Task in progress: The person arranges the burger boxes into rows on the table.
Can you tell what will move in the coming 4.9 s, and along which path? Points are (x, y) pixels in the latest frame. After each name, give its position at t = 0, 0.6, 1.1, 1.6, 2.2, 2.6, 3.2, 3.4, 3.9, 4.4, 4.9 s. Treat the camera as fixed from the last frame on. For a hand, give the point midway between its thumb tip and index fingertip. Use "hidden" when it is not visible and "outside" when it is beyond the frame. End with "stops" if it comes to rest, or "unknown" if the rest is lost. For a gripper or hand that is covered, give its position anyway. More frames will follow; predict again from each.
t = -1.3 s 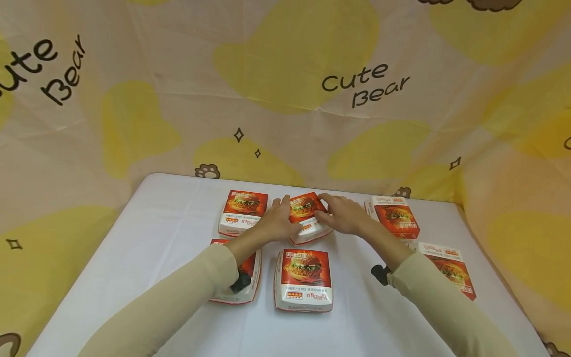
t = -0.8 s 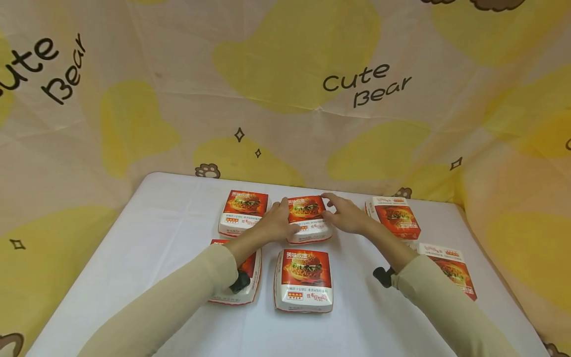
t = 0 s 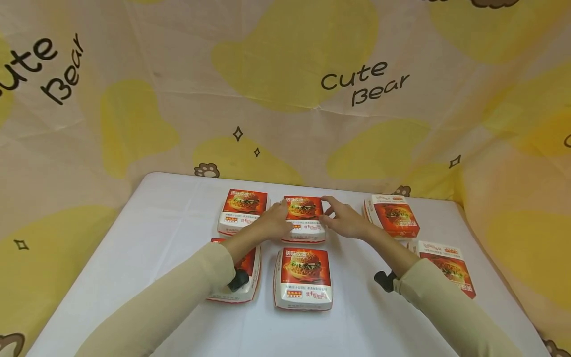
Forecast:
red and white burger box: (393, 216) (393, 216) (393, 216) (393, 216) (386, 217) (380, 218) (371, 221) (369, 221) (366, 222) stops
left hand: (285, 210) (294, 191) (325, 184) (341, 191) (352, 201) (357, 207) (357, 219) (358, 222) (360, 223) (359, 222) (359, 217)
right hand: (317, 208) (330, 199) (377, 184) (398, 195) (390, 201) (381, 203) (372, 205) (370, 206) (365, 205) (365, 206) (365, 210)

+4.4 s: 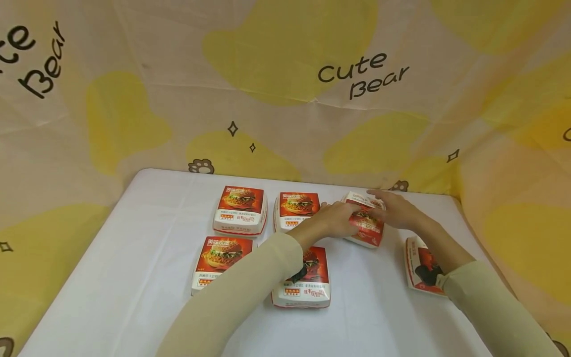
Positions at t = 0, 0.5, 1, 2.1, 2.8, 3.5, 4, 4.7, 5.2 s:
left hand: (357, 218) (357, 214) (357, 218) (351, 222) (350, 217) (349, 221) (350, 231) (347, 233) (351, 218)

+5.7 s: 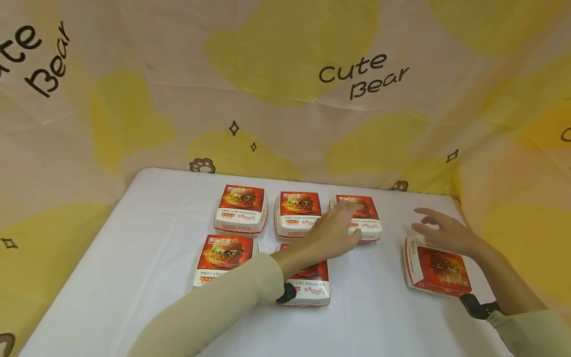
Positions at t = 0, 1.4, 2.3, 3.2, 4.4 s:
red and white burger box: (437, 267) (412, 274) (397, 280) (393, 285) (385, 282)
left hand: (359, 218) (393, 273) (387, 293) (386, 289) (381, 293)
right hand: (411, 222) (406, 246) (392, 249) (391, 249) (386, 255)

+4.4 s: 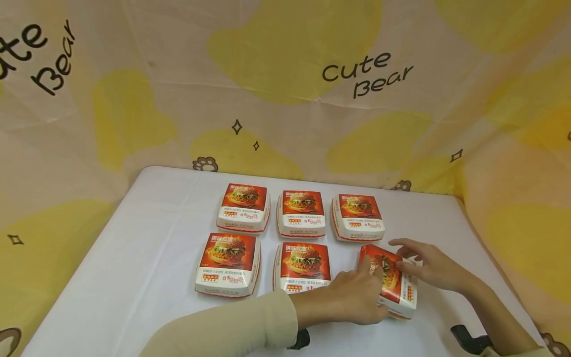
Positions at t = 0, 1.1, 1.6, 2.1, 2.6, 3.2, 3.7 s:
red and white burger box: (387, 282) (384, 281) (380, 278) (377, 274) stops
left hand: (383, 293) (373, 275) (370, 272) (367, 266) (366, 263) (366, 262) (362, 250)
right hand: (389, 255) (386, 260) (386, 258) (383, 257) (382, 255) (381, 254) (393, 234)

